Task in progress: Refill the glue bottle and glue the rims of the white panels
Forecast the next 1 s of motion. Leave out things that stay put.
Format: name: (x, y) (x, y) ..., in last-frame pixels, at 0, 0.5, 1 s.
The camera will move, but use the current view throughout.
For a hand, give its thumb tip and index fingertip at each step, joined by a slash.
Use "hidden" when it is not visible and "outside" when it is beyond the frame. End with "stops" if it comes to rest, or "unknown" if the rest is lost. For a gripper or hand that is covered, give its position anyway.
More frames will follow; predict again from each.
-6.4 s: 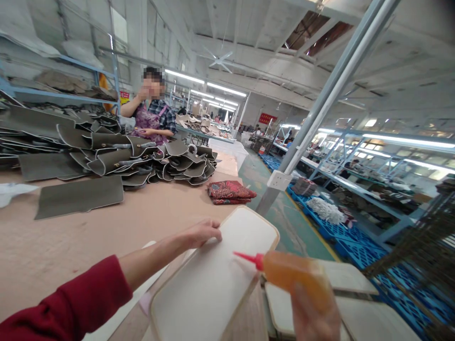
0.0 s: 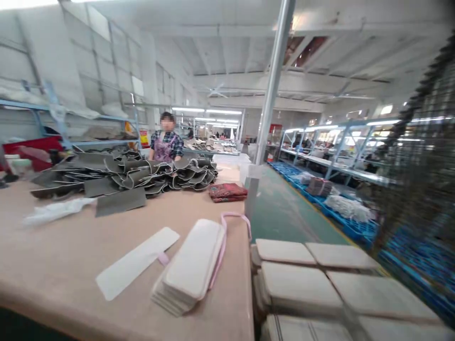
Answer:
white rounded panel: (195, 257) (195, 257) (202, 240)

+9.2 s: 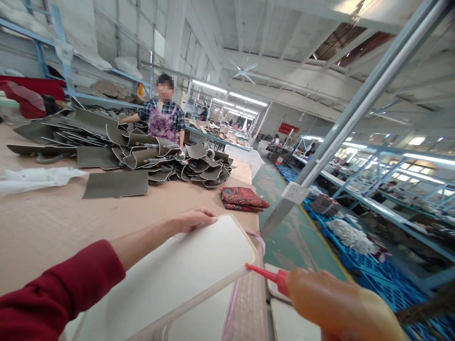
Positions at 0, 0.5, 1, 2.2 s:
glue squeeze bottle with red nozzle: hidden (319, 285) (311, 278) (307, 285)
white rounded panel: (174, 279) (180, 278) (179, 277) (184, 279)
left hand: (222, 223)/(218, 224) (216, 220)/(212, 220) (213, 219)/(207, 220) (217, 217)/(211, 218)

